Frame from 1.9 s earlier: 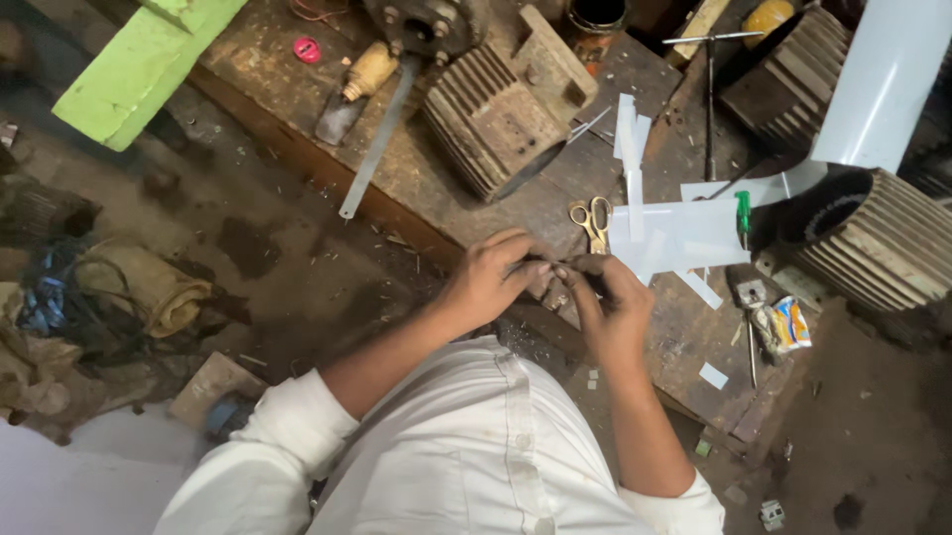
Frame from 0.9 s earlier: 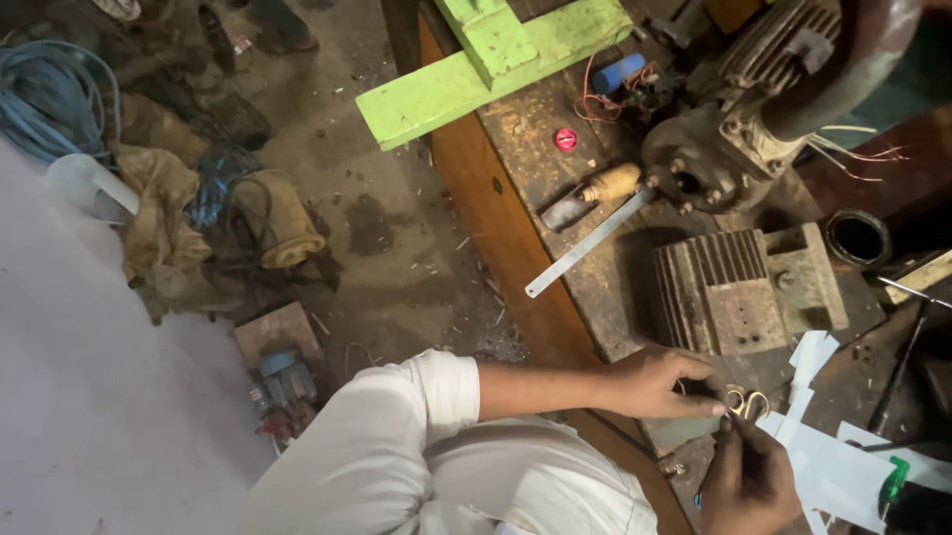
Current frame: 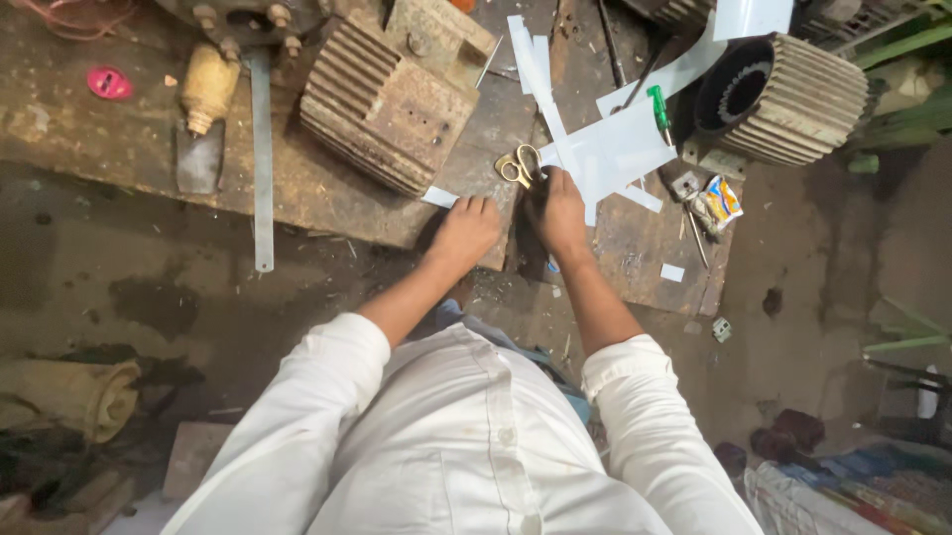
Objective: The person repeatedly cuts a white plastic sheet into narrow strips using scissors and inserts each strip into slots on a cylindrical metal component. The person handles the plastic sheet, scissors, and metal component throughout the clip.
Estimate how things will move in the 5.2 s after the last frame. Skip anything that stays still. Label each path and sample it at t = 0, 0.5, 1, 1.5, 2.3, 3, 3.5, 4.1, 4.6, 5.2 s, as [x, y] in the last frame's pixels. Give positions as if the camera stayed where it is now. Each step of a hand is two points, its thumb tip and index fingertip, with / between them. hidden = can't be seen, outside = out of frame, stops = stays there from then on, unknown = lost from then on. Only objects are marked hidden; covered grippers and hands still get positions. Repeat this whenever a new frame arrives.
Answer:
gold-handled scissors: [530, 177] [507, 206] [500, 216] [541, 221] [551, 208] [503, 215] [526, 172] [534, 195] stops
narrow white plastic strip: [443, 198] [456, 201] [458, 199] [507, 214] [461, 165] [464, 193] [446, 179] [464, 206] [425, 156] [417, 154]
left hand: [482, 227]/[483, 215] [475, 245]/[481, 217] [479, 241]/[482, 225] [495, 230]/[511, 222] [504, 197]/[504, 187] [475, 236]/[481, 215] [491, 212]/[502, 203] [453, 197]/[447, 183] [348, 245]/[337, 228] [348, 278]/[338, 259]
right hand: [526, 194]/[543, 172] [498, 206]/[505, 192] [503, 208]/[505, 192] [518, 203]/[514, 207] [527, 194]/[541, 182] [502, 212]/[502, 195] [524, 179]/[546, 159] [468, 218]/[474, 192] [423, 158]/[426, 150] [415, 153]/[426, 141]

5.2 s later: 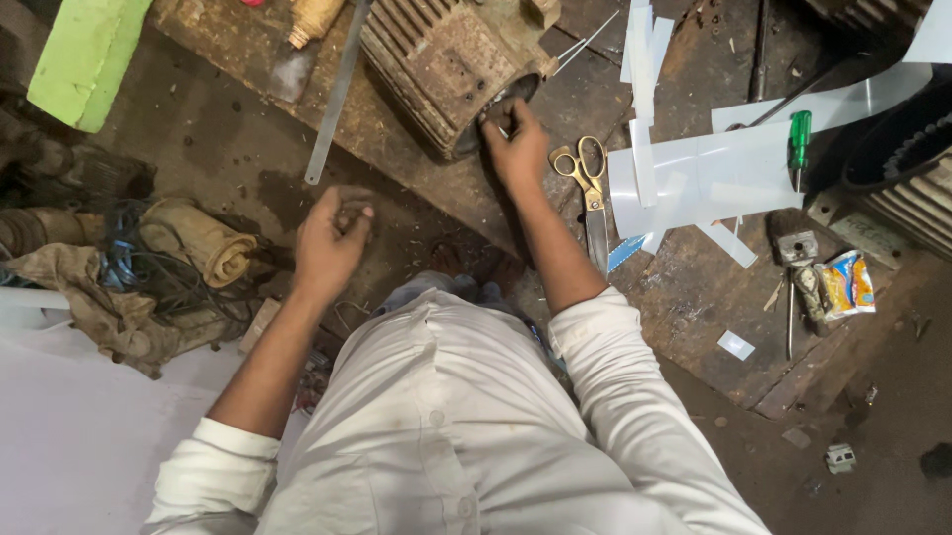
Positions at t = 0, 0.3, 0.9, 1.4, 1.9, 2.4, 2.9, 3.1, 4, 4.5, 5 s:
rusty finned motor housing with mounting foot: [454, 67] [454, 67] [454, 67] [454, 67] [459, 57] [529, 85] [518, 86] [518, 88] [480, 71] [446, 46] [446, 46]
narrow white plastic strip: [643, 163] [643, 163] [643, 163] [643, 163] [643, 163] hidden hidden hidden [643, 116] [550, 154] [514, 207]
left hand: [366, 216]/[363, 196] [354, 217]/[353, 196] [373, 177]/[369, 161] [367, 113]/[345, 95] [389, 87]/[371, 55] [415, 151]/[425, 136] [444, 146]/[440, 129] [445, 150]/[440, 128] [373, 72]/[374, 77] [448, 166]/[445, 143] [504, 202]/[507, 187]
right hand: [486, 120]/[502, 111] [491, 139]/[506, 128] [493, 139]/[506, 125] [487, 130]/[502, 122] [545, 108]/[529, 105] [579, 65]/[577, 60] [580, 61]/[579, 63] [579, 60]/[580, 62] [615, 130]/[626, 130] [594, 133]/[597, 120] [526, 222]/[531, 207]

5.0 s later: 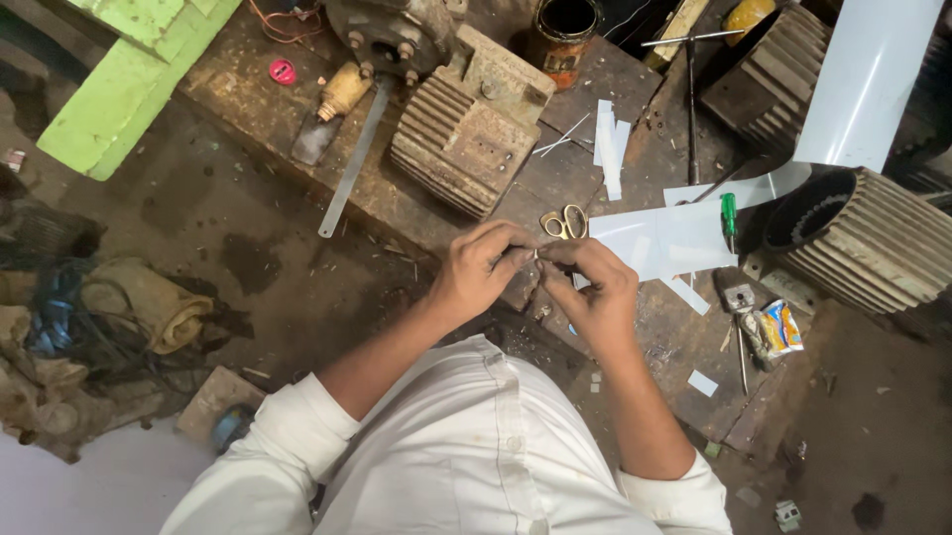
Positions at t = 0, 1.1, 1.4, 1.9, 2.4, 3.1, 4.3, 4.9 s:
gold-handled scissors: [570, 232] [570, 232] [570, 232] [570, 232] [570, 232] [570, 232] [582, 247] [554, 260]
narrow white plastic strip: [535, 256] [481, 249] [463, 255] [459, 257] [454, 266] [483, 291] [493, 245] [523, 249]
left hand: [524, 252]/[528, 240] [469, 245]/[469, 231] [452, 267]/[459, 227] [446, 258]/[438, 245] [447, 263]/[454, 252] [489, 260]/[495, 240] [501, 283]/[516, 267] [509, 280]/[530, 258]
right hand: [545, 268]/[550, 255] [490, 256]/[496, 249] [472, 261]/[482, 258] [491, 272]/[497, 258] [454, 283]/[457, 268] [521, 271]/[527, 263] [571, 247]/[586, 237] [543, 262]/[555, 253]

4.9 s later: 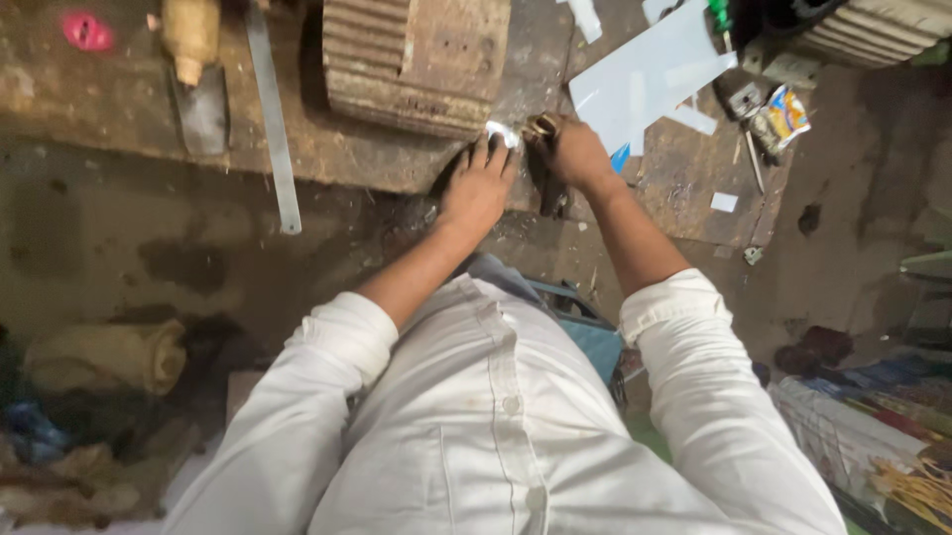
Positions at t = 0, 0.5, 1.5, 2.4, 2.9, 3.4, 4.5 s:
gold-handled scissors: [541, 134] [558, 115] [612, 89] [524, 142] [553, 93] [569, 100] [569, 100]
narrow white plastic strip: [501, 135] [501, 129] [566, 144] [486, 127] [458, 131] [510, 150] [462, 95]
left hand: [501, 177]/[514, 143] [513, 158]/[524, 143] [553, 92]/[535, 76] [507, 174]/[511, 145] [513, 150]/[523, 130] [497, 142]/[490, 124] [362, 189]/[349, 173]
right hand: [529, 141]/[536, 124] [540, 112]/[552, 99] [560, 101]/[568, 93] [532, 135]/[526, 119] [550, 105]/[568, 68] [514, 168]/[518, 133] [465, 107]/[469, 91]

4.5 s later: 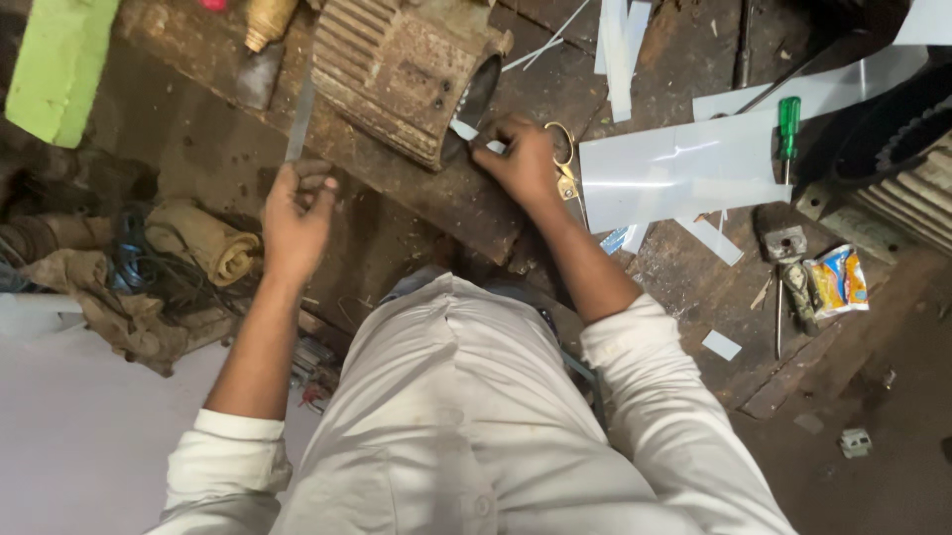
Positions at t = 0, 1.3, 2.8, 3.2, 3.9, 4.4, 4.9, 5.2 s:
rusty finned motor housing with mounting foot: [406, 74] [411, 65] [383, 59] stops
narrow white plastic strip: hidden hidden [571, 122] [478, 218] [445, 205] [424, 228] [417, 226] [387, 234]
left hand: [332, 183]/[326, 165] [344, 79]/[343, 69] [440, 215]/[432, 181] [473, 222]/[474, 204] [435, 210]/[440, 184] [409, 241]/[411, 212] [404, 236]/[407, 205] [388, 229]/[387, 212]
right hand: [472, 147]/[482, 134] [472, 167]/[467, 144] [624, 149]/[620, 123] [487, 234]/[491, 225] [466, 206]/[478, 197] [433, 231]/[441, 224] [443, 230]/[453, 221] [386, 245]/[400, 237]

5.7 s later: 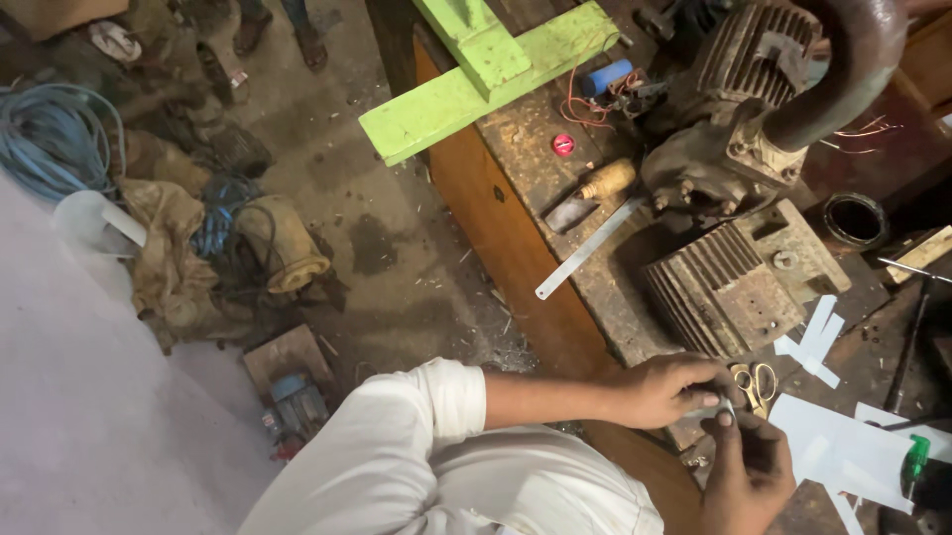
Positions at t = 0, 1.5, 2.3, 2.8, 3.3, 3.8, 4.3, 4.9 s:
gold-handled scissors: [757, 397] [707, 424] [718, 413] [779, 437] [813, 449] [785, 429] [720, 399] [704, 405]
narrow white plastic strip: [723, 407] [675, 377] [675, 374] [758, 426] [780, 428] [725, 347] [693, 364] [687, 373]
left hand: [717, 410]/[731, 398] [678, 425]/[697, 411] [683, 419]/[692, 415] [732, 460]/[746, 463] [781, 465]/[764, 439] [750, 392]/[751, 384] [696, 425]/[708, 400] [673, 415]/[694, 400]
right hand: [727, 421]/[733, 420] [710, 426]/[721, 416] [717, 417]/[727, 407] [746, 414]/[737, 412] [784, 420]/[797, 418] [764, 419]/[793, 417] [720, 402]/[739, 393] [704, 410]/[714, 397]

